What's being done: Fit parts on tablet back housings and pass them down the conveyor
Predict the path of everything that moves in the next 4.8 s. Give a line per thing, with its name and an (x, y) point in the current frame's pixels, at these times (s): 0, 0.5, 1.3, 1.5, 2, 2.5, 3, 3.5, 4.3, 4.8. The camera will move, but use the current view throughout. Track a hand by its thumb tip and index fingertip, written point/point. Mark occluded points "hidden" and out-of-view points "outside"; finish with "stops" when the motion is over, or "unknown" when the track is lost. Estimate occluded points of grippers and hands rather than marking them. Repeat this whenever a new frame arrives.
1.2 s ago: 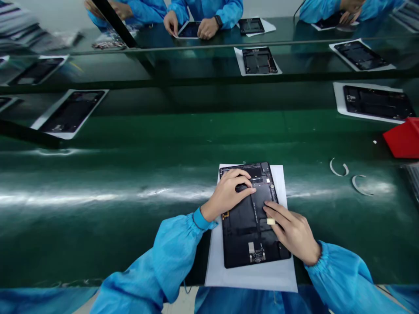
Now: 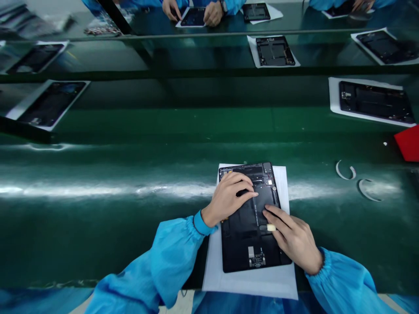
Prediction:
black tablet housing on white sheet: (254, 216) (254, 216) (254, 216) (254, 216) (254, 216) (254, 216) (254, 216) (253, 214) (254, 218) (231, 183)
black tweezers with yellow tape: (270, 228) (270, 228) (271, 229) (271, 229) (271, 229) (269, 230) (266, 214) (264, 210) (272, 193) (284, 186)
right hand: (278, 224)/(262, 214) (273, 225)/(259, 213) (274, 224)/(262, 213) (275, 224)/(262, 213) (275, 224)/(262, 213) (275, 226)/(263, 216) (260, 209)/(255, 195) (260, 202)/(253, 191) (278, 188)/(270, 172) (288, 180)/(282, 164)

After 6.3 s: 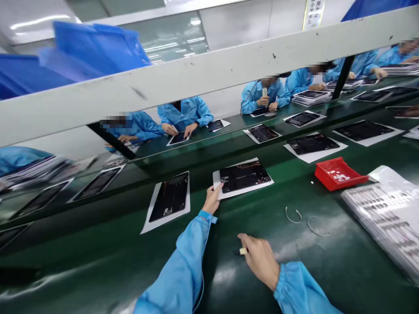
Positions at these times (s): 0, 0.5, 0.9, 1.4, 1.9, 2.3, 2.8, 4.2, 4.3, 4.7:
black tablet housing on white sheet: (234, 222) (222, 253) (222, 312) stops
black tweezers with yellow tape: (243, 251) (257, 230) (244, 250) (255, 254) (255, 253) (256, 250) (253, 251) stops
right hand: (251, 249)/(237, 238) (253, 232)/(251, 226) (238, 251)/(244, 250) (243, 258)/(246, 256) (243, 257)/(246, 255) (243, 253)/(247, 251) (241, 255)/(245, 253) (242, 256)/(243, 254) (241, 258)/(242, 257) (240, 258)/(242, 259)

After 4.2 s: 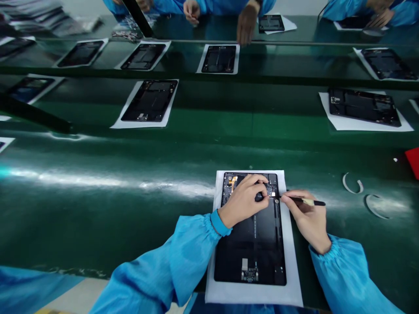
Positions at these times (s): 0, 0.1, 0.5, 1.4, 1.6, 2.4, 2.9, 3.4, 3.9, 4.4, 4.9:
black tweezers with yellow tape: (302, 201) (300, 201) (301, 201) (302, 202) (303, 203) (308, 199) (316, 224) outside outside (297, 232) (361, 216)
curled white backing strip: hidden hidden hidden hidden hidden hidden hidden (241, 288) (257, 278) (271, 250) (345, 210)
left hand: (266, 197)/(266, 201) (266, 197)/(265, 201) (265, 197)/(266, 201) (265, 196)/(269, 196) (265, 195)/(270, 196) (252, 200)/(255, 190) (256, 221)/(257, 223) outside/(238, 297) (254, 298)/(265, 298) unknown
right hand: (283, 197)/(284, 197) (281, 199)/(283, 198) (283, 199)/(283, 200) (286, 199)/(286, 200) (286, 201)/(287, 201) (294, 195)/(293, 194) (306, 222)/(289, 226) (254, 302)/(240, 279) outside/(260, 282) (293, 233)/(287, 232) (349, 212)/(350, 210)

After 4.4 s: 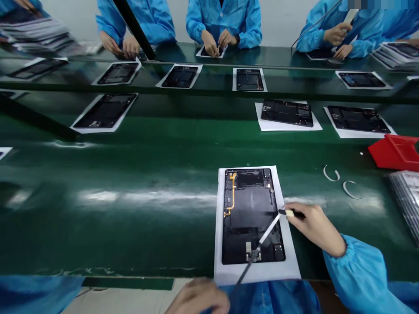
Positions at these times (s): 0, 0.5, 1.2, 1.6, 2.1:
black tweezers with yellow tape: (291, 213) (341, 198) (272, 224) (271, 224) (274, 233)
curled white backing strip: (270, 229) (328, 194) stops
right hand: (287, 214)/(282, 215) (331, 195)/(332, 195) (278, 220)/(264, 212) (278, 220)/(263, 211) (279, 226)/(261, 213)

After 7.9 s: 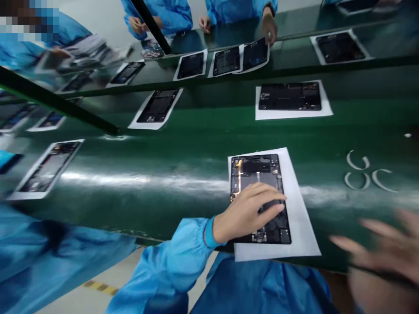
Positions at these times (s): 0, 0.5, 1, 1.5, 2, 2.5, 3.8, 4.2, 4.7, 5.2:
black tablet housing on white sheet: (290, 96) (290, 96) (290, 96) (290, 96) (290, 96) (290, 96) (290, 96) (290, 96) (290, 96) (227, 98)
black tweezers with yellow tape: hidden (318, 211) (297, 223) (324, 174) (302, 177) (302, 177) (299, 176) (302, 176) (309, 173) (308, 174)
left hand: (283, 206)/(289, 200) (275, 214)/(282, 214) (275, 221)/(270, 224) (276, 167)/(274, 166) (273, 172)/(273, 174) (269, 173)/(270, 176) (269, 173)/(270, 175) (269, 172)/(270, 175) (271, 169)/(271, 171) (204, 113)/(196, 110)

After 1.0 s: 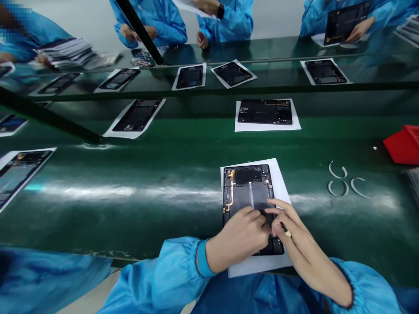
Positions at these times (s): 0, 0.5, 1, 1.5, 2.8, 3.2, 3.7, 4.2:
black tablet housing on white sheet: (265, 112) (265, 112) (265, 112) (265, 112) (265, 112) (265, 112) (265, 112) (219, 112)
black tweezers with yellow tape: (287, 232) (309, 184) (290, 187) (290, 187) (287, 186) (290, 186) (296, 183) (295, 183)
left hand: (267, 231)/(261, 235) (266, 177)/(265, 177) (264, 182)/(264, 184) (260, 184)/(261, 186) (260, 183)/(261, 185) (260, 183)/(261, 185) (262, 180)/(262, 182) (196, 123)/(187, 120)
right hand: (278, 231)/(268, 233) (303, 175)/(289, 186) (276, 184)/(276, 187) (276, 185)/(276, 187) (272, 185)/(271, 186) (275, 183)/(274, 186) (279, 181)/(282, 183) (295, 177)/(282, 184)

